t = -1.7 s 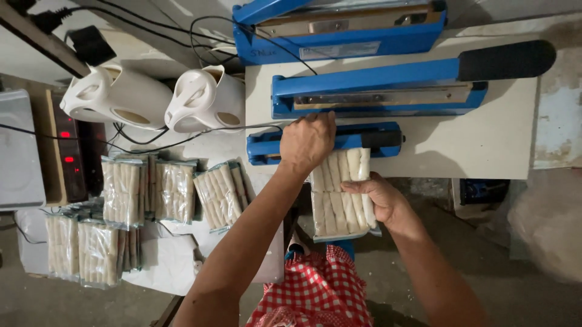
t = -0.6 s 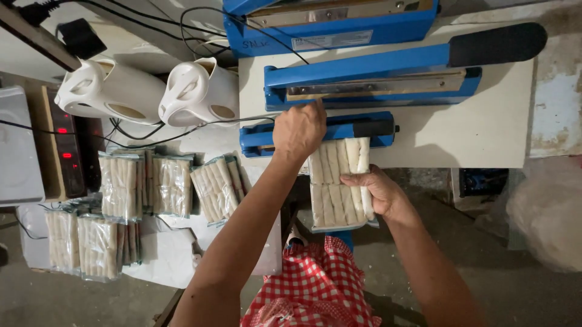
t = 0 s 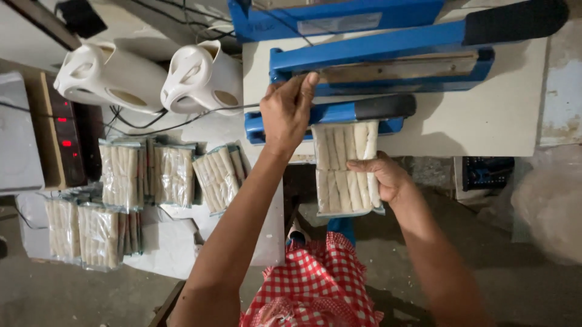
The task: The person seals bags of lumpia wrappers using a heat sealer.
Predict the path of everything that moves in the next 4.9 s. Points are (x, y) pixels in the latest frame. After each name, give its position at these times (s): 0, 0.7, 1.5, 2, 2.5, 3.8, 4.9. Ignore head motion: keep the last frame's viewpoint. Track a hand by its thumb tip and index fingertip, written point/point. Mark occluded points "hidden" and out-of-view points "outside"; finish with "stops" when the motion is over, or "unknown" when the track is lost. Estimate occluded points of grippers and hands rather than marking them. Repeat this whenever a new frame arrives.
small blue heat sealer: (326, 118) (342, 114) stops
bag of lumpia: (346, 168) (254, 208) (207, 190) (208, 192) (208, 192) (209, 192) (228, 190)
stack of lumpia bags: (219, 178) (219, 178) hidden hidden hidden (224, 191) (236, 192)
bag of lumpia: (122, 174) (122, 174) (122, 174) (127, 174) (144, 173) (246, 270) (251, 237)
left hand: (316, 82)/(316, 84) (204, 231)/(198, 226) (147, 203)/(161, 203) (139, 205)/(158, 199) (156, 209)/(167, 204) (220, 201)/(202, 199) (241, 201)/(233, 191)
right hand: (343, 167)/(343, 159) (261, 210)/(271, 193) (222, 192)/(240, 176) (241, 206)/(259, 187) (214, 232)/(218, 210) (262, 274)/(259, 255) (254, 238)/(260, 223)

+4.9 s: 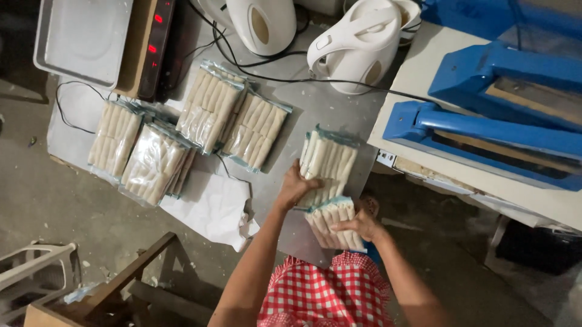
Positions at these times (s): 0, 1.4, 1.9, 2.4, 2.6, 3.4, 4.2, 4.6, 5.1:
stack of lumpia bags: (325, 170) (313, 173) (305, 174) (319, 126) (317, 132) stops
bag of lumpia: (335, 224) (333, 223) (316, 223) (340, 181) (345, 194) (359, 285) (326, 278) (353, 256) (384, 274)
left hand: (331, 182)/(314, 167) (321, 187)/(297, 162) (301, 189)/(275, 177) (310, 137)/(289, 140) (299, 165)/(297, 148) (310, 254)/(307, 250) (308, 303)/(302, 269) (378, 315)/(387, 284) (441, 302)/(438, 292)
right hand: (326, 225)/(330, 210) (324, 225)/(327, 214) (309, 230)/(317, 219) (329, 193)/(336, 165) (327, 206)/(335, 191) (353, 278)/(355, 256) (334, 271)/(337, 252) (362, 252)/(369, 249) (391, 269)/(406, 282)

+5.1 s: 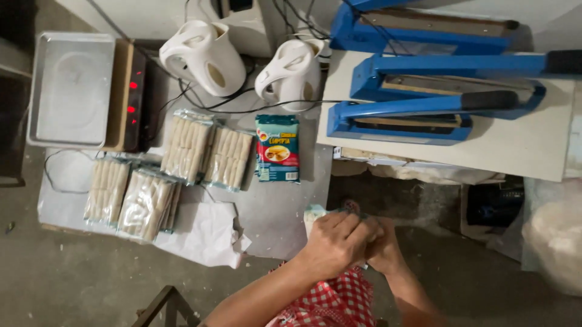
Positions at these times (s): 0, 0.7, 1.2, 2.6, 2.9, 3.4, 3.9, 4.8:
small blue heat sealer: (400, 121) (400, 121) (400, 121) (399, 124) (397, 126) (390, 128) (390, 128) (378, 132)
bag of lumpia: (336, 227) (405, 232) (406, 221) (412, 169) (410, 174) (410, 173) (408, 172) (414, 174)
left hand: (374, 232)/(372, 227) (395, 232)/(392, 213) (400, 180)/(400, 180) (417, 101)/(397, 113) (419, 101)/(403, 110) (409, 107)/(393, 117) (410, 105)/(394, 116) (396, 104)/(381, 115)
right hand: (355, 236)/(368, 243) (396, 239)/(394, 222) (398, 236)/(396, 212) (408, 167)/(405, 158) (407, 168)/(403, 160) (407, 168)/(402, 161) (406, 168)/(400, 160) (412, 170)/(407, 164)

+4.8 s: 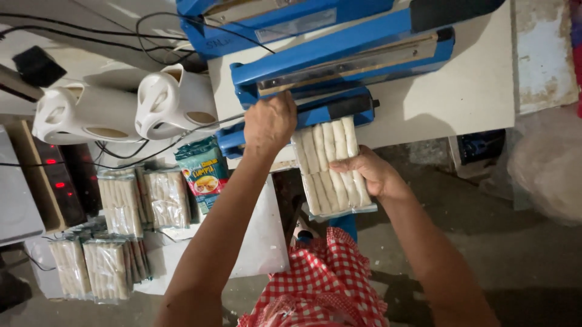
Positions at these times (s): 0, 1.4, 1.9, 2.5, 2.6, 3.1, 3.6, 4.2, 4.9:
small blue heat sealer: (298, 121) (297, 119) (298, 117) (309, 114) stops
bag of lumpia: (333, 167) (328, 166) (325, 160) (259, 242) (262, 228) (256, 240) (262, 214) (238, 192) (193, 177)
left hand: (291, 94)/(283, 110) (287, 94)/(282, 105) (277, 94)/(276, 96) (214, 258)/(214, 248) (210, 250)/(213, 242) (252, 237)/(237, 219) (243, 188)/(239, 176) (200, 200)/(183, 191) (152, 219)/(133, 220)
right hand: (326, 166)/(326, 155) (320, 165)/(320, 153) (322, 165)/(323, 151) (256, 240)/(272, 236) (258, 228)/(272, 226) (257, 231)/(273, 211) (265, 213)/(278, 193) (241, 194)/(249, 176) (217, 190)/(236, 165)

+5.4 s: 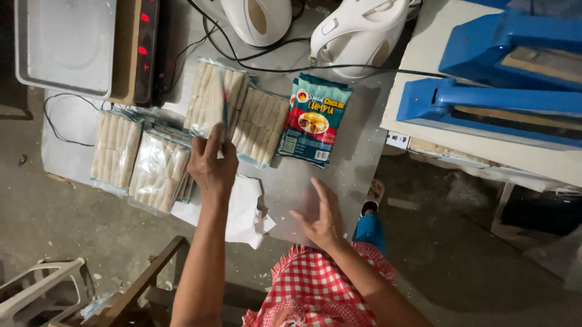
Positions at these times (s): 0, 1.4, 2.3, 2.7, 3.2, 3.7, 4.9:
bag of lumpia: (218, 107) (440, 267) (437, 289) (445, 292) (525, 231) (548, 160) (564, 173)
left hand: (223, 137)/(221, 128) (431, 248)/(427, 219) (463, 278)/(461, 269) (459, 299)/(463, 295) (499, 231)/(507, 203) (522, 169)/(534, 142) (542, 172)/(538, 162)
right hand: (292, 211)/(315, 180) (392, 264)/(392, 248) (402, 282)/(400, 272) (411, 282)/(414, 259) (494, 217)/(491, 212) (533, 172)/(507, 158) (527, 172)/(555, 162)

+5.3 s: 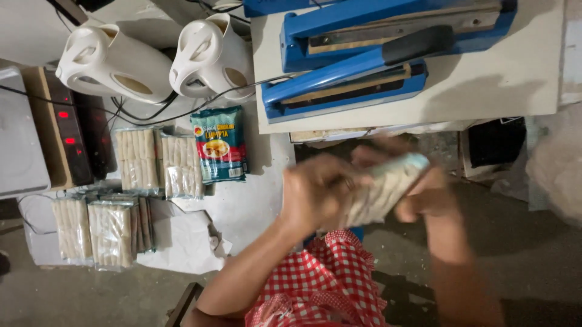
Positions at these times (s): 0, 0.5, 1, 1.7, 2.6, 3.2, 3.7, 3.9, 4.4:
small blue heat sealer: (346, 89) (346, 89) (346, 89) (343, 94) (342, 95) (340, 94) (341, 90) (337, 98) (351, 86)
bag of lumpia: (382, 189) (366, 170) (360, 133) (364, 149) (361, 147) (367, 146) (363, 145) (372, 146) (374, 138)
left hand: (365, 182)/(357, 179) (349, 132)/(346, 128) (385, 140)/(378, 105) (342, 63)/(331, 89) (331, 69)/(322, 76) (332, 67)/(323, 83) (327, 54)/(318, 77) (326, 66)/(317, 79) (341, 49)/(338, 53)
right hand: (391, 227)/(385, 142) (365, 187)/(362, 165) (362, 149)/(357, 135) (364, 145)/(355, 135) (360, 146)/(357, 138) (364, 145)/(359, 136) (366, 149)/(362, 138) (373, 147)/(369, 134) (376, 144)/(371, 131)

